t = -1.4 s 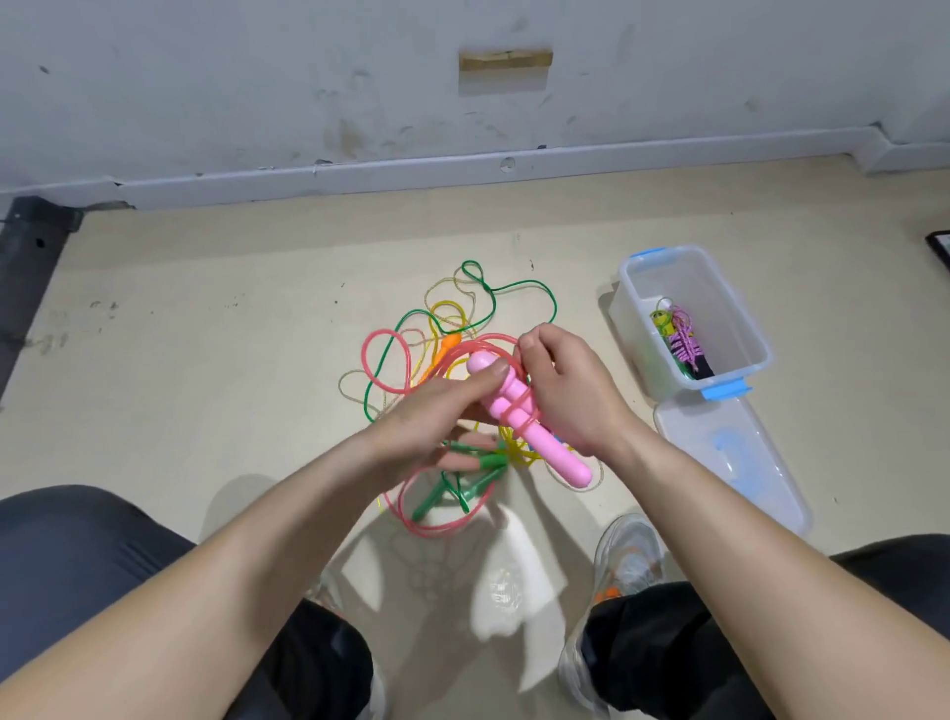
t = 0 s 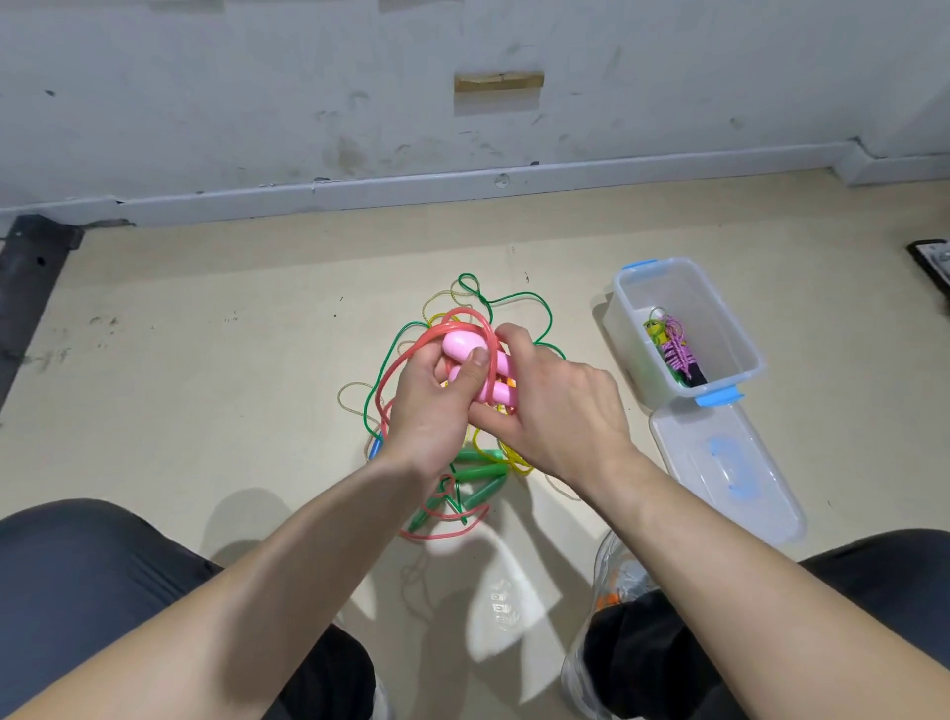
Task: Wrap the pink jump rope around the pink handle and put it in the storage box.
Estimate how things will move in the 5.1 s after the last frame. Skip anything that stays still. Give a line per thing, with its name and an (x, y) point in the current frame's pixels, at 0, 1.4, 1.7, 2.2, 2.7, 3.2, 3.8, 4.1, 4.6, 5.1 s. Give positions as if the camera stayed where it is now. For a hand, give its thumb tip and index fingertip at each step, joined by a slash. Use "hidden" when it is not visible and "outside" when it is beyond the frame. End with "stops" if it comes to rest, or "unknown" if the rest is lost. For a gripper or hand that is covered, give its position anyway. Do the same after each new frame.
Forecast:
pink jump rope: (478, 371) (518, 347) (518, 351) (506, 359) (488, 401) (480, 399) (477, 413) (479, 418) (468, 357) (458, 361)
left hand: (486, 346)/(488, 351) (483, 374)/(471, 421) (479, 389)/(488, 428) (497, 414)/(503, 440) (507, 355)/(498, 378) (484, 362)/(480, 372) (464, 367)/(478, 396) (497, 372)/(496, 393) (461, 324)/(451, 329) (449, 332)/(452, 336)
right hand: (463, 392)/(503, 341) (499, 357)/(526, 374) (508, 373)/(519, 377) (483, 379)/(506, 376) (471, 431)/(489, 400) (466, 441)/(500, 387) (460, 459)/(492, 386) (460, 454)/(492, 380) (451, 390)/(475, 355) (476, 412)/(466, 417)

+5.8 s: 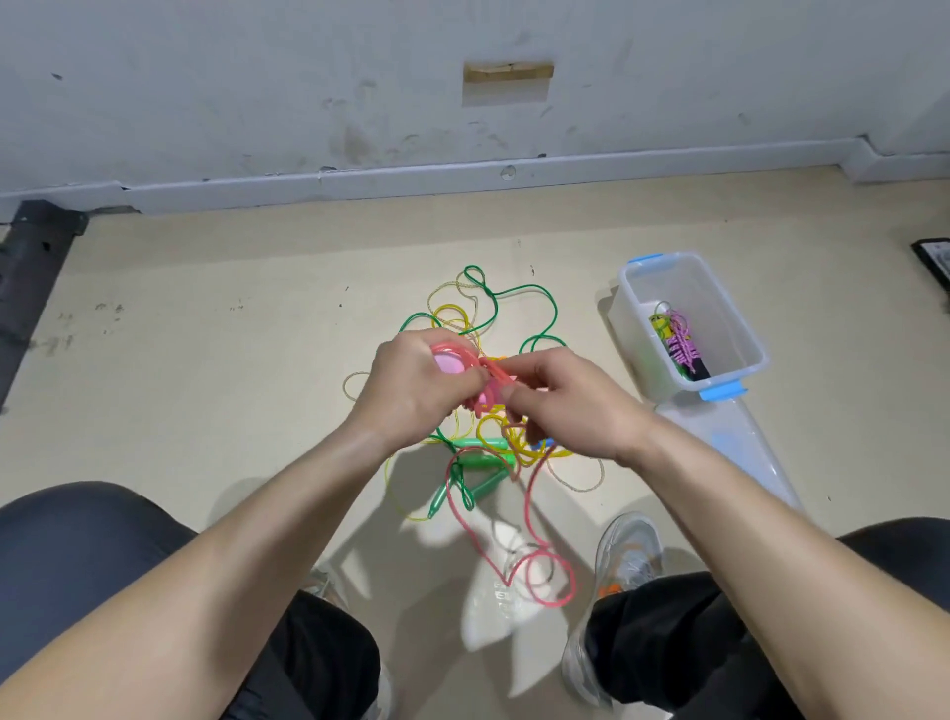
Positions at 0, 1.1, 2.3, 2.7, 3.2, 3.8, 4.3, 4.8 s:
pink jump rope: (478, 380) (478, 442) (497, 351) (510, 362) (495, 387) (495, 383) (483, 343) (494, 404)
left hand: (485, 371)/(479, 361) (490, 422)/(487, 407) (483, 334)/(470, 327) (498, 326)/(487, 341) (466, 327)/(480, 375) (470, 335)/(477, 362) (439, 297)/(449, 326) (490, 338)/(482, 373)
right hand: (498, 382)/(481, 398) (523, 443)/(534, 443) (548, 300)/(518, 346) (542, 303)/(540, 343) (530, 333)/(544, 356) (537, 332)/(549, 366) (517, 340)/(471, 390) (521, 428)/(535, 431)

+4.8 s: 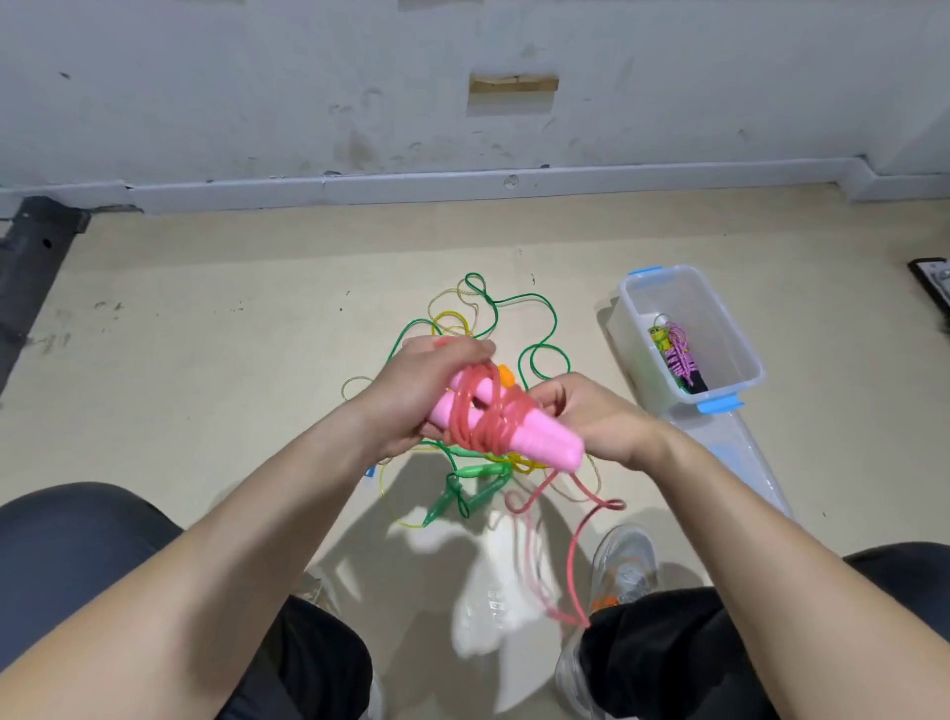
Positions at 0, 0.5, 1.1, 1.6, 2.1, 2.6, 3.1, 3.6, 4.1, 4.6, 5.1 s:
pink jump rope: (494, 414) (482, 395) (473, 354) (485, 375) (484, 347) (493, 428) (484, 408) (472, 359) (469, 359) (459, 356) (459, 357)
left hand: (492, 348)/(484, 384) (472, 345)/(473, 367) (449, 306)/(451, 335) (460, 317)/(461, 344) (436, 307)/(444, 329) (491, 358)/(484, 386) (476, 346)/(470, 367) (421, 318)/(427, 344) (420, 312)/(426, 336) (420, 306)/(427, 330) (424, 321)/(427, 341)
right hand: (521, 439)/(535, 442) (509, 394)/(509, 399) (497, 403)/(521, 435) (527, 370)/(524, 415) (503, 389)/(508, 408) (538, 441)/(543, 438) (533, 406)/(538, 429) (519, 394)/(500, 357) (548, 361)/(527, 362) (552, 366)/(524, 354) (553, 361)/(521, 331)

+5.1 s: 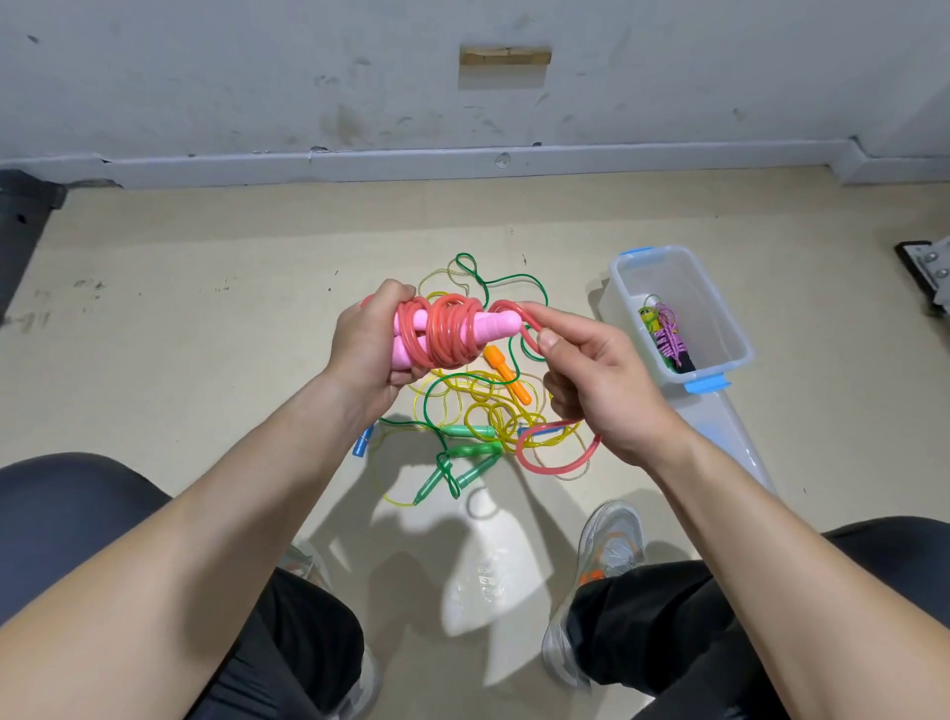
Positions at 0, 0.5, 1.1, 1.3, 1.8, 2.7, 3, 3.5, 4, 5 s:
pink jump rope: (447, 331) (465, 345) (459, 363) (462, 359) (479, 376) (465, 372) (468, 379) (490, 382) (501, 414) (511, 424)
left hand: (412, 295)/(414, 315) (419, 325)/(433, 341) (415, 344)/(426, 364) (415, 340)/(424, 358) (435, 329)/(441, 359) (452, 310)/(456, 334) (468, 329)/(468, 338) (472, 340)/(482, 360) (496, 402)/(493, 404) (486, 412)/(493, 433)
right hand: (541, 334)/(510, 304) (518, 355)/(523, 312) (478, 419)/(492, 367) (481, 395)/(495, 344) (467, 423)/(460, 426) (478, 365)/(475, 380) (486, 368)/(479, 378) (481, 340)/(480, 380) (489, 356)/(463, 351) (509, 334)/(485, 354)

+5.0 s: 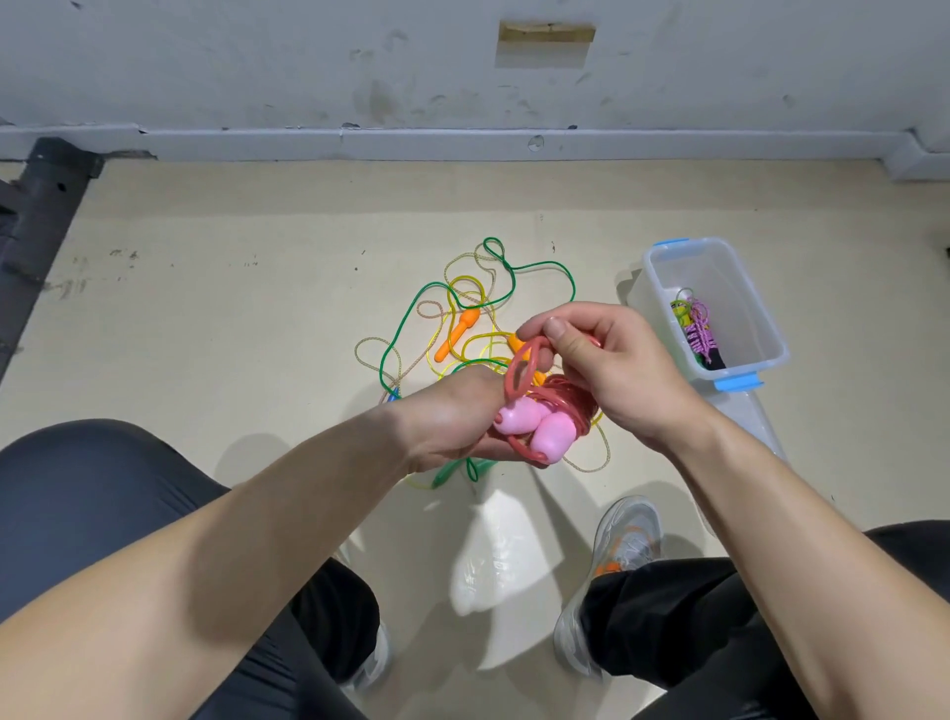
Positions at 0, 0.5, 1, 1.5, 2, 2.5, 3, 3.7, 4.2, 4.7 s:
pink jump rope: (545, 411) (539, 401) (542, 390) (533, 395) (531, 406) (528, 397) (538, 410) (535, 420) (529, 427) (526, 442)
left hand: (518, 398)/(525, 419) (531, 368)/(517, 397) (517, 354)/(528, 363) (508, 347)/(519, 372) (506, 360)/(511, 386) (504, 339)/(515, 373) (522, 384)/(527, 404) (522, 386)/(521, 399) (507, 384)/(510, 403) (501, 392)/(498, 417)
right hand: (549, 318)/(523, 338) (518, 329)/(534, 356) (538, 317)/(560, 333) (525, 338)/(551, 348) (503, 354)/(534, 364) (520, 354)/(543, 366) (520, 367)/(541, 375) (523, 394)/(549, 398) (525, 404)/(551, 400) (513, 409)/(549, 409)

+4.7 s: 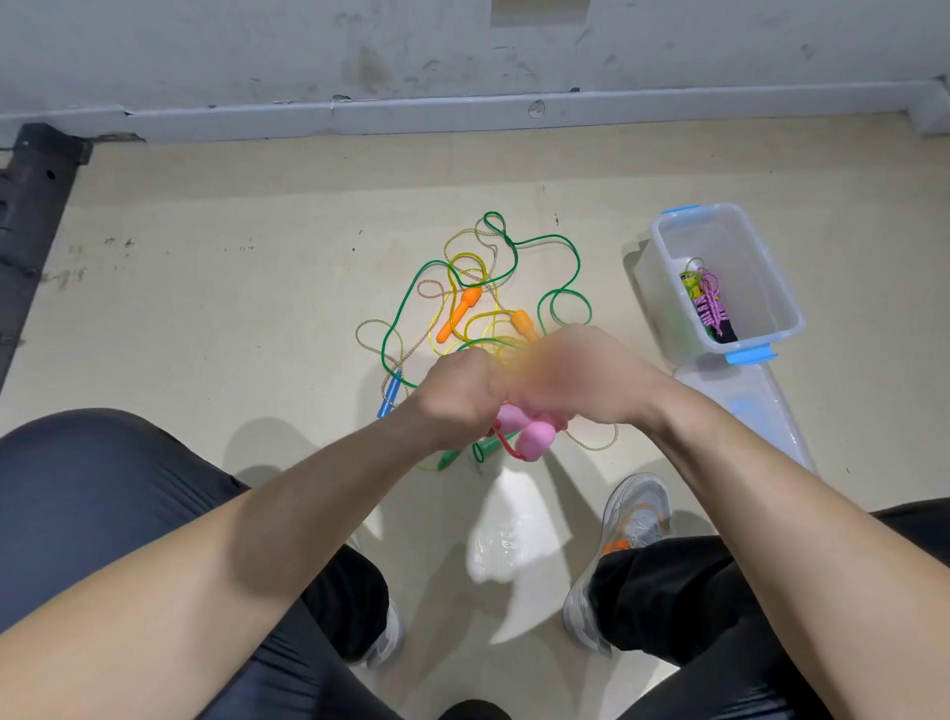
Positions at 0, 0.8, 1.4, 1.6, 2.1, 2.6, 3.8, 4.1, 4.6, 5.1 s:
pink jump rope: (528, 425) (529, 420) (529, 391) (517, 373) (535, 351) (533, 383) (548, 400) (555, 402) (555, 409) (566, 408)
left hand: (501, 373)/(500, 399) (484, 396)/(506, 398) (488, 370)/(502, 363) (467, 357)/(499, 348) (503, 340)/(510, 334) (513, 322)/(510, 338) (521, 326)/(517, 354) (513, 320)/(528, 343) (504, 310)/(529, 319) (487, 336)/(503, 346)
right hand: (514, 391)/(552, 389) (505, 388)/(546, 388) (518, 359)/(524, 340) (535, 355)/(517, 349) (491, 374)/(515, 333) (521, 367)/(532, 352) (529, 384)/(549, 388) (536, 388)/(558, 393) (539, 402)/(561, 401) (551, 406)/(568, 414)

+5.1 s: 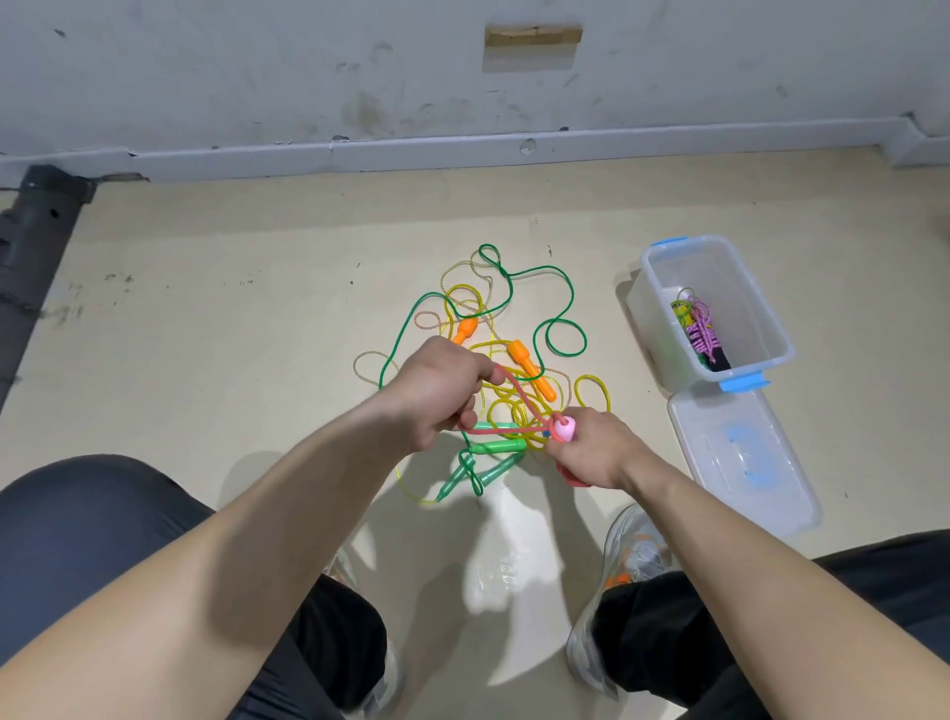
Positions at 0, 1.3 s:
pink jump rope: (564, 444) (777, 299)
left hand: (485, 374)/(501, 385) (702, 251)/(708, 246)
right hand: (548, 440)/(566, 448) (775, 235)/(762, 294)

